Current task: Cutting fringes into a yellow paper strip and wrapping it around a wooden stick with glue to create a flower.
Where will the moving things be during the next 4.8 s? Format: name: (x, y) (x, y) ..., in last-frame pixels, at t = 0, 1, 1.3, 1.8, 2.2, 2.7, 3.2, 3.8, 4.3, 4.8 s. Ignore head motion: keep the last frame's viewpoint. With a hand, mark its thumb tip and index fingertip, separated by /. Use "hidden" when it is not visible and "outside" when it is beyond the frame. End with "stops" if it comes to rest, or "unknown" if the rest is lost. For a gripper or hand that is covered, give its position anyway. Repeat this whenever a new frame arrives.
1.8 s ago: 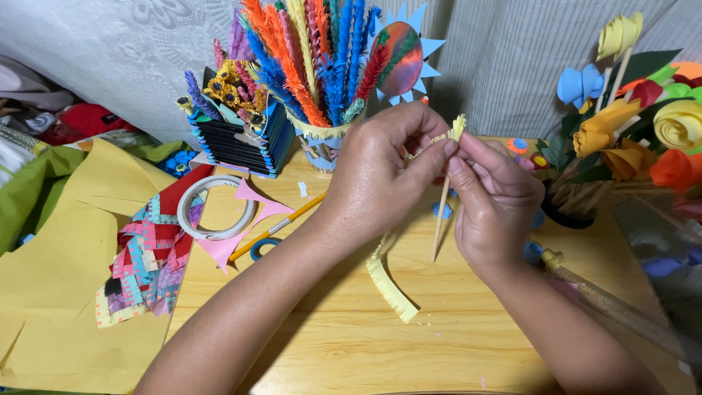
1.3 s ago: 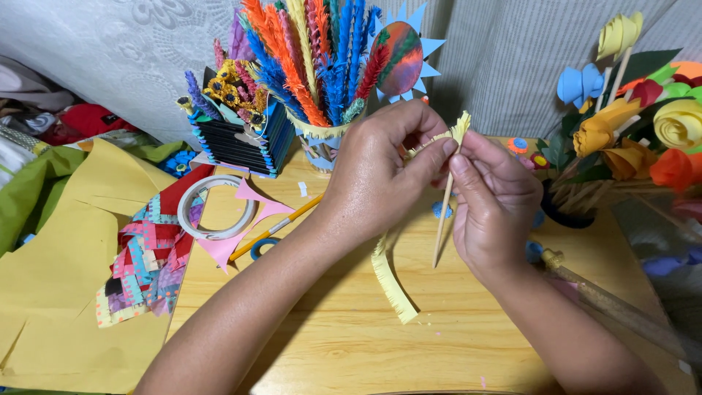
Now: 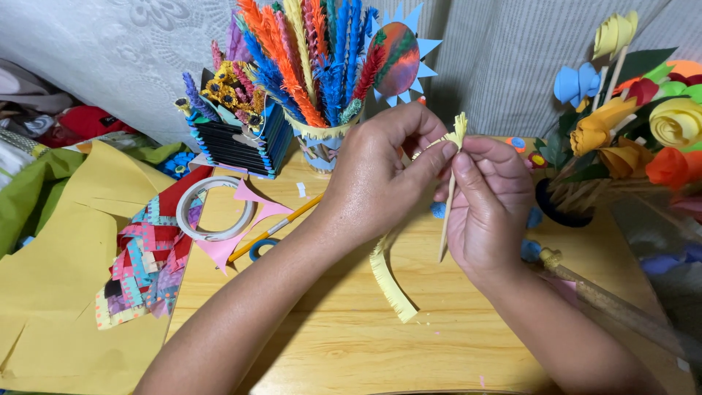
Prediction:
left hand: (447, 146)/(435, 156) (442, 155)/(451, 155) (447, 153)/(463, 151) (458, 151)/(449, 139) (449, 142)/(440, 156) (448, 145)/(438, 161) (446, 147)/(433, 157) (458, 145)/(440, 154) (453, 137)/(437, 148) (452, 138)/(439, 148)
right hand: (460, 159)/(468, 147) (455, 162)/(469, 144) (456, 163)/(472, 145) (459, 163)/(473, 144) (458, 162)/(470, 147) (458, 163)/(473, 148) (458, 164)/(465, 152) (459, 167)/(468, 153) (445, 170)/(458, 141) (446, 168)/(463, 141)

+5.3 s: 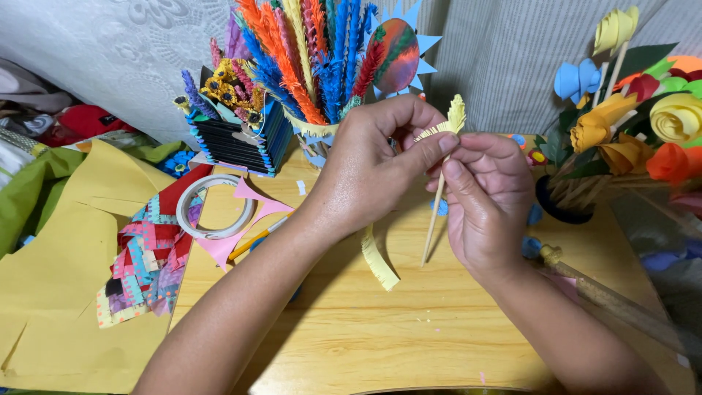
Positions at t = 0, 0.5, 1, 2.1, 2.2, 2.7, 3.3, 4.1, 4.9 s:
fringed yellow paper strip: (434, 129) (430, 132) (421, 129) (422, 133) (420, 132) (421, 131) (424, 128) (428, 131) (433, 128)
left hand: (457, 138)/(444, 148) (446, 142)/(442, 124) (440, 138)/(433, 97) (448, 141)/(435, 86) (448, 138)/(430, 82) (446, 136)/(426, 86) (446, 136)/(423, 83) (451, 142)/(427, 55) (448, 138)/(425, 71)
right hand: (447, 164)/(464, 145) (441, 165)/(456, 142) (442, 161)/(455, 142) (447, 165)/(466, 132) (447, 163)/(458, 140) (429, 168)/(455, 140) (439, 163)/(464, 126) (444, 165)/(475, 121) (441, 161)/(465, 139)

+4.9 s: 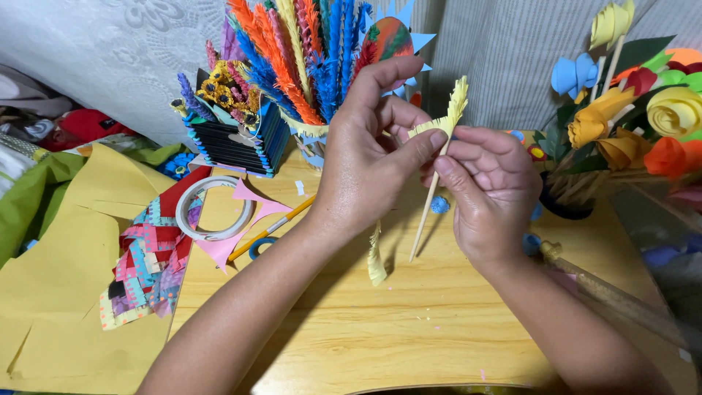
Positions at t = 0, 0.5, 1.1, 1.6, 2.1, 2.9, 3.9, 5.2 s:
right hand: (438, 159)/(462, 136) (443, 160)/(469, 130) (440, 163)/(466, 113) (429, 167)/(453, 137) (436, 161)/(466, 123) (441, 161)/(471, 127) (436, 161)/(467, 131) (443, 162)/(455, 134)

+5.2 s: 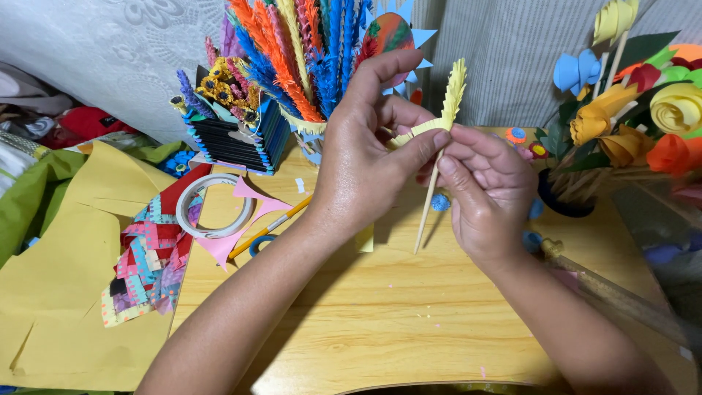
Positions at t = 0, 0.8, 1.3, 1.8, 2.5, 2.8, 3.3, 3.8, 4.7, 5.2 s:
wooden stick: (437, 162) (439, 162) (440, 161) (438, 162) (446, 159) (446, 159) (439, 154) (445, 152) (440, 150) (448, 146)
right hand: (445, 160)/(457, 132) (441, 159)/(456, 131) (444, 160)/(469, 124) (437, 162)/(456, 141) (448, 152)/(476, 131) (450, 153)/(480, 134) (436, 160)/(454, 134) (446, 155)/(457, 135) (441, 159)/(457, 138) (442, 157)/(461, 132)

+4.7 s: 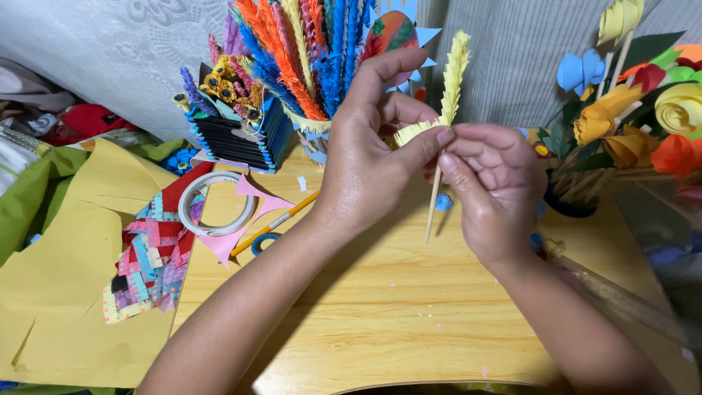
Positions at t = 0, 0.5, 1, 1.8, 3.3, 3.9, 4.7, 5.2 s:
wooden stick: (443, 148) (451, 144) (449, 145) (445, 143) (445, 140) (451, 139) (443, 136) (450, 134)
right hand: (444, 158)/(461, 136) (445, 155)/(465, 131) (449, 155)/(473, 126) (436, 160)/(457, 133) (434, 164)/(459, 134) (446, 158)/(467, 128) (435, 166)/(455, 131) (441, 159)/(466, 129)

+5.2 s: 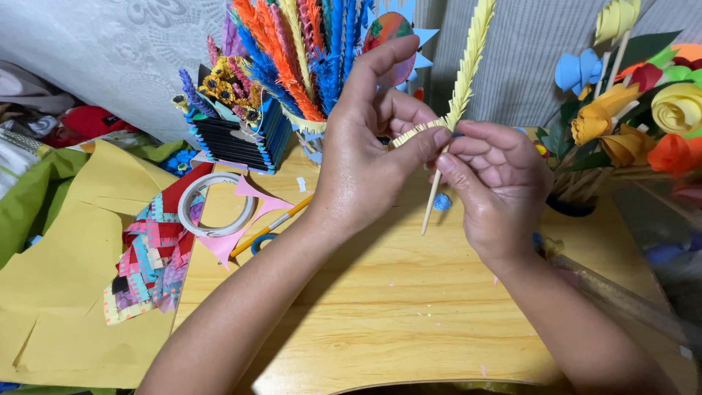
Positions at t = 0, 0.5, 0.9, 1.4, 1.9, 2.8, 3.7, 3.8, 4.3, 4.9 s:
fringed yellow paper strip: (433, 124) (435, 123) (435, 125) (431, 124) (440, 125) (435, 125) (428, 119) (427, 118) (428, 121) (442, 148)
left hand: (448, 136)/(415, 48) (449, 134)/(417, 50) (453, 136)/(420, 52) (451, 132)/(413, 49) (455, 143)/(426, 52) (452, 138)/(422, 54) (443, 131)/(410, 52) (442, 130)/(412, 53) (446, 134)/(416, 53) (464, 164)/(439, 80)
right hand: (440, 159)/(465, 128) (444, 161)/(478, 133) (449, 159)/(468, 133) (431, 170)/(458, 147) (446, 160)/(467, 135) (447, 158)/(472, 122) (430, 164)/(452, 134) (431, 163)/(453, 133) (440, 165)/(463, 117) (442, 189)/(459, 150)

